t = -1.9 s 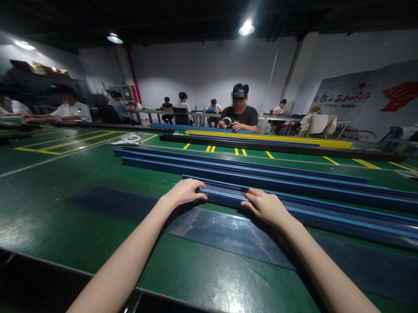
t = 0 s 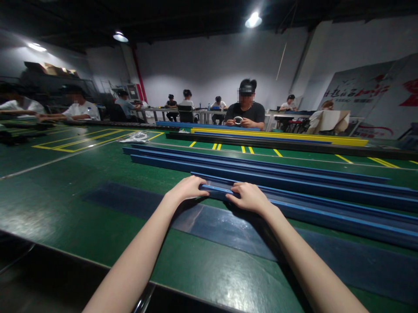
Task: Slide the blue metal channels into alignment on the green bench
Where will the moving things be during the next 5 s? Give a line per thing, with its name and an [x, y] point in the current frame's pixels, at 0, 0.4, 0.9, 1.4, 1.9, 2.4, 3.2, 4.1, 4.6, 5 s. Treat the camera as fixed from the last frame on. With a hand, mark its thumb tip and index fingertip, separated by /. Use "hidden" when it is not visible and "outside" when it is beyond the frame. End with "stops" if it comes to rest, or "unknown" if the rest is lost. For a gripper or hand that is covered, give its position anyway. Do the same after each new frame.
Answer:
left hand: [208, 194]/[206, 190] [208, 194]/[207, 189] [207, 191]/[206, 187] [208, 191]/[207, 189] [203, 190]/[205, 190] [203, 190]/[205, 189] [213, 191]/[211, 192] [217, 191]/[212, 192] [214, 191]/[211, 191] [213, 191]/[208, 192]

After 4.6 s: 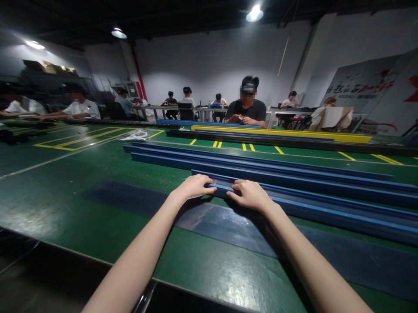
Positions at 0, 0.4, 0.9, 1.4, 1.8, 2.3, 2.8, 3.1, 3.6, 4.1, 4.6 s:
blue metal channel: [297, 204] [297, 204] [298, 205] [309, 208] [322, 209] [328, 208] [326, 208] [323, 207] [310, 203] [298, 201] [278, 196]
left hand: [216, 189]/[212, 189] [214, 188]/[210, 190] [209, 189]/[209, 189] [223, 194]/[219, 191] [256, 201]/[250, 195] [253, 198]/[248, 193] [236, 192]/[232, 190] [228, 190]/[224, 188] [224, 190]/[221, 186] [243, 191]/[244, 192] [220, 187]/[219, 187]
right hand: [228, 192]/[234, 196] [229, 192]/[233, 195] [229, 193]/[234, 195] [247, 197]/[250, 199] [280, 202]/[286, 207] [268, 198]/[275, 202] [271, 199]/[276, 200] [298, 205]/[307, 207] [271, 198]/[279, 197] [259, 196]/[265, 195] [293, 201]/[301, 203]

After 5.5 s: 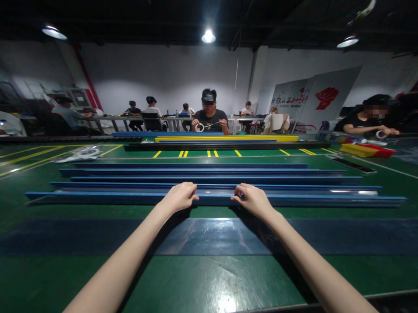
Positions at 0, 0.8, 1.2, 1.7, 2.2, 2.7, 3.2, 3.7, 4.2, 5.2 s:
blue metal channel: [214, 196] [186, 192] [184, 194] [177, 192] [182, 186] [189, 176] [192, 169] [190, 165] [189, 160] [160, 177]
blue metal channel: [202, 169] [202, 169] [202, 169] [202, 169] [202, 169] [202, 169] [202, 169] [202, 169] [202, 169] [211, 156]
left hand: [195, 196]/[192, 197] [208, 198]/[206, 193] [204, 195]/[203, 195] [191, 193]/[189, 193] [181, 181]/[179, 184] [175, 178]/[176, 177] [173, 174]/[174, 173] [174, 172]/[175, 170] [179, 168]/[177, 170] [201, 161]/[200, 168]
right hand: [232, 197]/[237, 197] [236, 193]/[239, 196] [229, 195]/[234, 194] [240, 193]/[246, 194] [234, 192]/[238, 191] [231, 188]/[234, 188] [226, 182]/[230, 183] [224, 179]/[228, 180] [225, 169]/[228, 173] [220, 159]/[225, 168]

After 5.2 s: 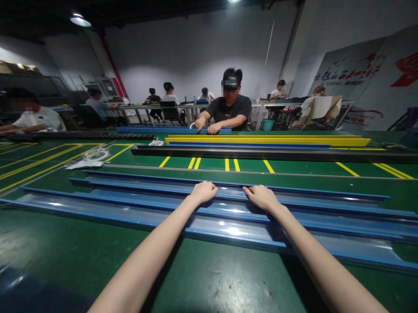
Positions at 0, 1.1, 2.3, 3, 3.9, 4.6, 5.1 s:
blue metal channel: [229, 191] [238, 194] [203, 264] [174, 274] [177, 266] [156, 259] [152, 263]
left hand: [214, 188]/[213, 195] [214, 180]/[210, 187] [183, 260]/[184, 262] [225, 279]/[222, 276] [236, 280]/[227, 269] [194, 260]/[193, 259] [211, 276]/[209, 265]
right hand: [243, 188]/[250, 199] [268, 185]/[280, 201] [247, 283]/[249, 283] [270, 304]/[271, 309] [270, 290]/[272, 292] [296, 280]/[298, 284] [294, 283]/[294, 289]

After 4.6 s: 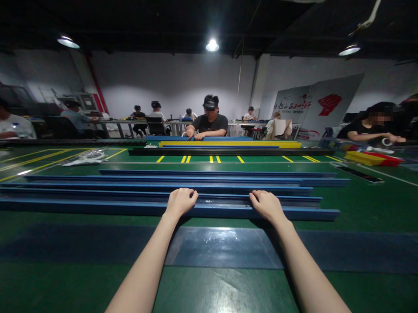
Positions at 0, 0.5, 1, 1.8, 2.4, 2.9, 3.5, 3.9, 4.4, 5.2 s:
blue metal channel: [167, 206] [165, 207] [160, 209] [142, 206] [144, 206] [157, 208] [158, 208] [164, 207] stops
left hand: [195, 192]/[193, 198] [206, 195]/[204, 197] [219, 201]/[215, 201] [191, 191]/[191, 197] [203, 194]/[199, 197] [225, 202]/[220, 197] stops
right hand: [249, 194]/[252, 201] [247, 192]/[250, 202] [234, 195]/[238, 204] [254, 191]/[254, 199] [257, 192]/[258, 201] [255, 190]/[256, 200] [251, 193]/[252, 198] [252, 192]/[252, 198] [252, 194]/[253, 201] [248, 242]/[251, 230]

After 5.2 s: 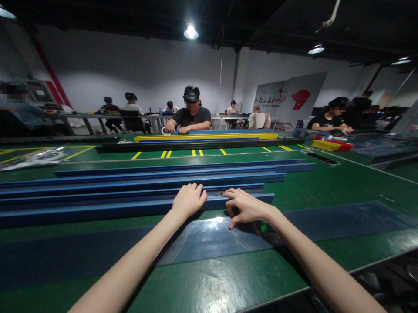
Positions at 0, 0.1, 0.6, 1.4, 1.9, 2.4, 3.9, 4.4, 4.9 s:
long clear plastic strip: [204, 239] [204, 239] [206, 238] [229, 195] [226, 192] stops
left hand: [205, 191]/[202, 190] [204, 191]/[201, 190] [204, 191]/[203, 188] [229, 206]/[228, 190] [219, 203]/[225, 192] [218, 207]/[223, 194] [210, 195]/[203, 192] [206, 191]/[200, 190] [217, 203]/[215, 193]
right hand: [229, 229]/[232, 218] [228, 229]/[232, 219] [228, 223]/[232, 219] [241, 181]/[242, 183] [245, 182]/[247, 183] [230, 192]/[227, 184] [245, 184]/[243, 184] [242, 188]/[247, 193] [236, 189]/[239, 193]

